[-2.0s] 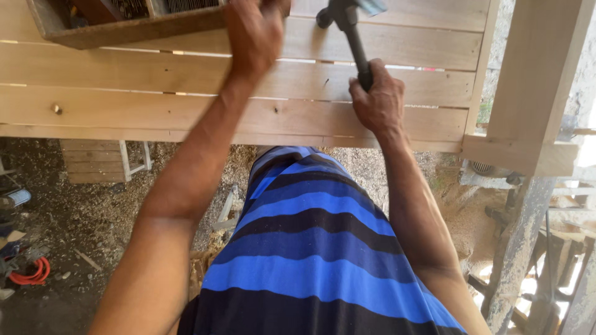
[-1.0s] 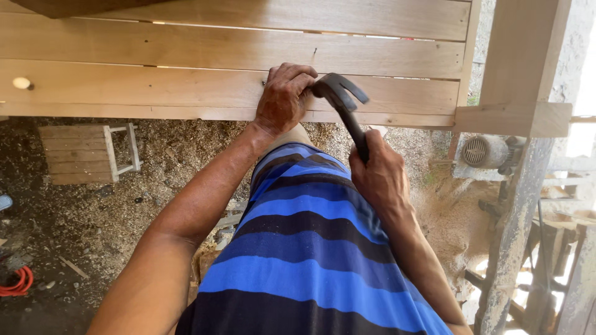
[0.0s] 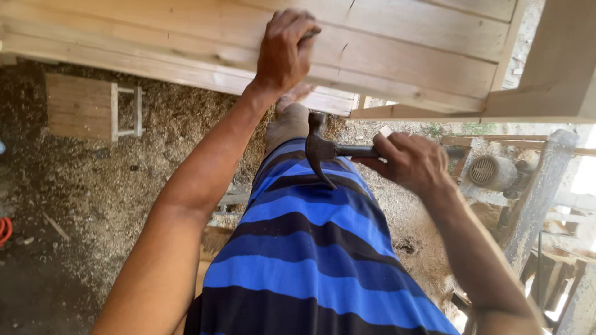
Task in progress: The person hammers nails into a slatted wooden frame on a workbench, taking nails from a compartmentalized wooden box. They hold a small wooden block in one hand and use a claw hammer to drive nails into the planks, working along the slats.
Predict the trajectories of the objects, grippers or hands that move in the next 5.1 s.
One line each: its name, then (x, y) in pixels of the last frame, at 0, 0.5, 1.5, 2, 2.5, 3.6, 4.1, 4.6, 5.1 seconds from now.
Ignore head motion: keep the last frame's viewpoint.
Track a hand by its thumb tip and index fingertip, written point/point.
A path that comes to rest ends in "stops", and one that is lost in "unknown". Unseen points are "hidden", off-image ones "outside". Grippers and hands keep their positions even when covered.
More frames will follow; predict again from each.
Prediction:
claw hammer: (345, 151) (359, 132) (353, 126) (348, 136) outside outside outside outside outside
left hand: (310, 33)/(314, 32) (316, 20)/(317, 20) (316, 29)/(318, 32) (309, 15)/(310, 16) unknown
right hand: (358, 161)/(381, 149) (361, 143)/(387, 136) (364, 134)/(390, 122) (362, 142)/(388, 128) outside outside outside outside/(408, 22) outside/(385, 39)

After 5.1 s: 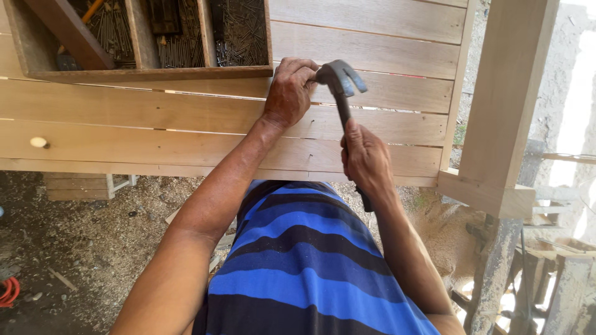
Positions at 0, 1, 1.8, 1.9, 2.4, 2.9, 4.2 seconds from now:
claw hammer: (344, 110) (341, 64) (338, 54) (338, 54) (337, 53) (337, 54) (344, 74)
small steel nail: hidden hidden hidden hidden hidden (317, 63) (317, 47)
left hand: (315, 81)/(316, 78) outside/(248, 10) outside (252, 3)/(254, 4) outside (310, 57)/(317, 55) (320, 46)/(320, 46)
right hand: (354, 120)/(344, 150) (346, 76)/(342, 107) (342, 64)/(339, 96) (343, 64)/(338, 96) (342, 62)/(338, 96) (342, 66)/(340, 90) (349, 90)/(351, 112)

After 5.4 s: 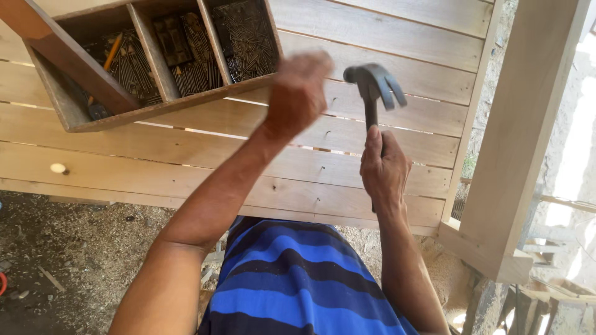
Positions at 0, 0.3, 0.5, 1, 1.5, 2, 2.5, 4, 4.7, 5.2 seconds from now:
claw hammer: (371, 112) (356, 80) (362, 76) (356, 77) (354, 79) outside outside outside outside (369, 4)
left hand: (315, 62)/(321, 63) (246, 19)/(246, 31) (247, 19)/(248, 20) (260, 5)/outside outside outside outside outside unknown
right hand: (372, 130)/(366, 152) (360, 93)/(364, 114) (362, 90)/(364, 112) (359, 90)/(360, 112) (358, 93)/(359, 114) (390, 1)/(381, 38) outside outside outside (366, 14)/(366, 45)

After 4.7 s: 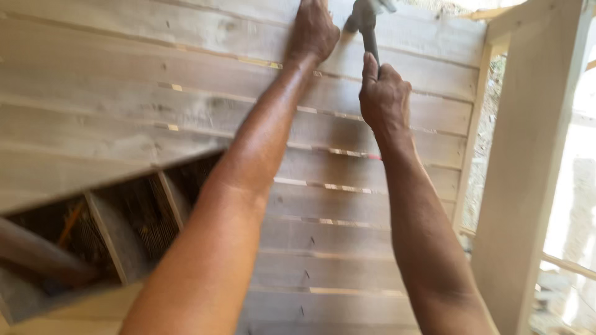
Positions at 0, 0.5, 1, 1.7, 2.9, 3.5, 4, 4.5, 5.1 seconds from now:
claw hammer: (370, 42) (345, 140) (337, 170) (334, 170) (381, 62) (363, 75) (372, 74) (369, 93) (330, 171)
small steel nail: hidden hidden hidden (242, 150) (336, 52) (334, 53) (337, 53) (336, 51) (336, 58)
right hand: (371, 49)/(373, 79) (342, 152)/(345, 170) (335, 184)/(337, 196) (333, 186)/(337, 200) (381, 80)/(373, 116) (365, 92)/(368, 127) (374, 93)/(370, 127) (370, 110)/(368, 144) (324, 188)/(336, 202)

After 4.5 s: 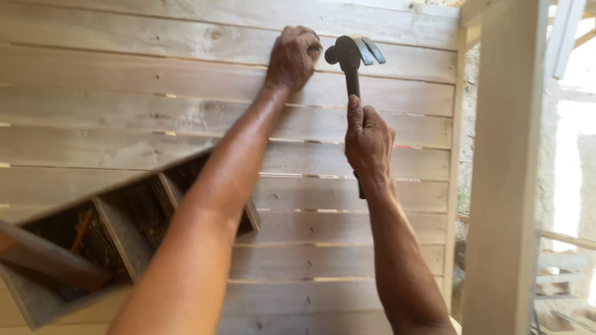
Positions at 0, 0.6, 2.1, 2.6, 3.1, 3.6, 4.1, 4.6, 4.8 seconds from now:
claw hammer: (352, 84) (324, 162) (338, 181) (360, 136) (355, 115) (386, 90) (394, 91) (381, 95) (343, 107)
small steel nail: hidden hidden (246, 166) (312, 74) (315, 82) (318, 84) stops
left hand: (320, 48)/(321, 50) (225, 170)/(225, 168) (247, 156)/(249, 153) (311, 71)/(310, 74) (315, 84)/(314, 84) (321, 85)/(319, 87) (318, 87)/(318, 91) stops
right hand: (354, 99)/(356, 133) (319, 179)/(333, 193) (331, 195)/(341, 205) (359, 154)/(361, 181) (355, 126)/(357, 153) (384, 117)/(381, 146) (391, 130)/(384, 154) (376, 122)/(376, 153) (345, 125)/(354, 153)

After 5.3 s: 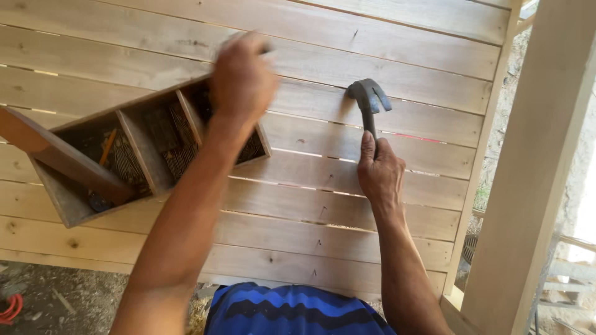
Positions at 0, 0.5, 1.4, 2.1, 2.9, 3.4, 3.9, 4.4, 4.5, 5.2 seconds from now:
claw hammer: (368, 119) (369, 110) (356, 108) (350, 111) (351, 105) (331, 106) (362, 125) (382, 113) (384, 112) (384, 105)
wooden compartment box of nails: (147, 149) (147, 149) (147, 149) (147, 149) (170, 141) (179, 141) (141, 148) (145, 131) stops
left hand: (261, 62)/(264, 57) (237, 105)/(240, 106) unknown
right hand: (368, 134)/(370, 155) (369, 123)/(371, 143) (357, 121)/(364, 137) (352, 127)/(358, 143) (350, 116)/(362, 143) (334, 126)/(352, 146) (362, 138)/(369, 165) (380, 127)/(380, 152) (381, 126)/(382, 148) (383, 119)/(381, 145)

